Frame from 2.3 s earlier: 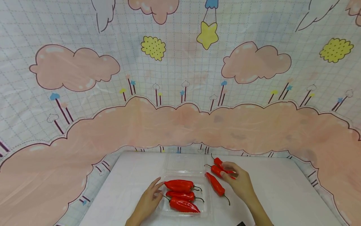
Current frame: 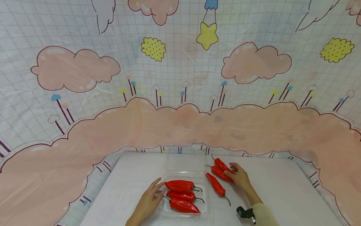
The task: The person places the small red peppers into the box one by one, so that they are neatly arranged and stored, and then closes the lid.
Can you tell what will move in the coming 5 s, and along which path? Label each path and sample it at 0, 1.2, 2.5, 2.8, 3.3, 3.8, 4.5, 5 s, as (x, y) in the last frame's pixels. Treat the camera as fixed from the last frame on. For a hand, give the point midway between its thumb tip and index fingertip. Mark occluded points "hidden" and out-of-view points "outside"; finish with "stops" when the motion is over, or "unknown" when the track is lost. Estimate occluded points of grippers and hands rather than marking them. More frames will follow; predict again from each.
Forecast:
red pepper: (223, 166) (223, 166) (232, 165) (232, 164) (233, 164) (232, 163) (228, 164) (227, 168)
right hand: (223, 168) (222, 169) (232, 167) (232, 166) (233, 165) (232, 164) (230, 166) (228, 169)

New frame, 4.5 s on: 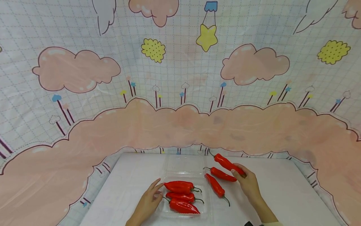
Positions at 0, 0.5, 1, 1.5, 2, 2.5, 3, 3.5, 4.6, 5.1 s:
red pepper: (228, 164) (226, 168) (221, 172) (216, 176) (211, 181) (205, 187) (200, 192) (196, 196) (190, 196) (186, 194)
right hand: (229, 166) (227, 170) (222, 173) (217, 178) (211, 183) (205, 189) (200, 192) (195, 196) (188, 197) (185, 196)

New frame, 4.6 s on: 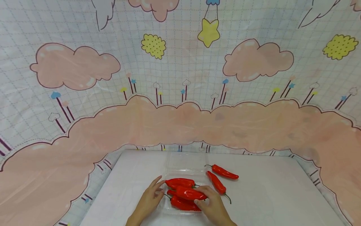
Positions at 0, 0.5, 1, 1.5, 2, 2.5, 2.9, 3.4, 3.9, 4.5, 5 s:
red pepper: (191, 194) (187, 192) (183, 192) (183, 194) (186, 195) stops
right hand: (189, 195) (186, 194) (183, 194) (183, 195) (186, 194) (187, 190) (187, 189) (192, 186) (198, 183) (203, 180) (207, 181)

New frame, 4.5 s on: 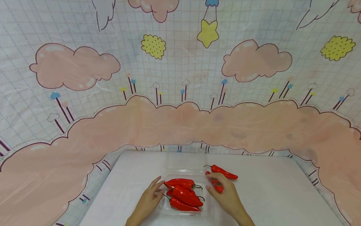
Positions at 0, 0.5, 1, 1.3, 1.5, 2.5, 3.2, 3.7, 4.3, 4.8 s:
right hand: (202, 180) (206, 181) (210, 180) (213, 179) (215, 179) (222, 174) (225, 166) (224, 165) (224, 169) (223, 172)

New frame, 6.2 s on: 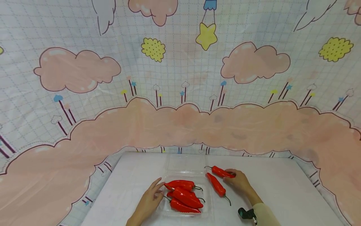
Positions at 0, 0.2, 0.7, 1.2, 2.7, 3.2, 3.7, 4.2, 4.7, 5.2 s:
slender red pepper: (223, 173) (223, 173) (224, 173) (226, 172) (231, 169) (231, 169) (231, 168) (229, 167) (228, 167) (226, 170)
right hand: (220, 175) (220, 175) (222, 174) (224, 174) (229, 172) (230, 171) (229, 170) (227, 169) (226, 169) (224, 172)

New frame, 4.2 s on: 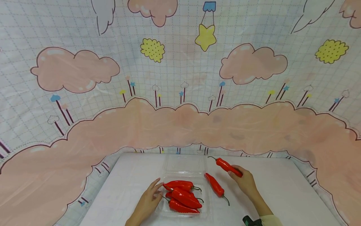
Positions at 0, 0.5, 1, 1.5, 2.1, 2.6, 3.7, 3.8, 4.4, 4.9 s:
slender red pepper: (228, 167) (227, 167) (224, 170) (221, 173) (217, 176) (213, 179) (202, 192) (201, 193) (192, 199) (188, 201)
right hand: (226, 169) (225, 169) (222, 172) (218, 174) (214, 177) (210, 180) (199, 193) (198, 193) (189, 200) (186, 204)

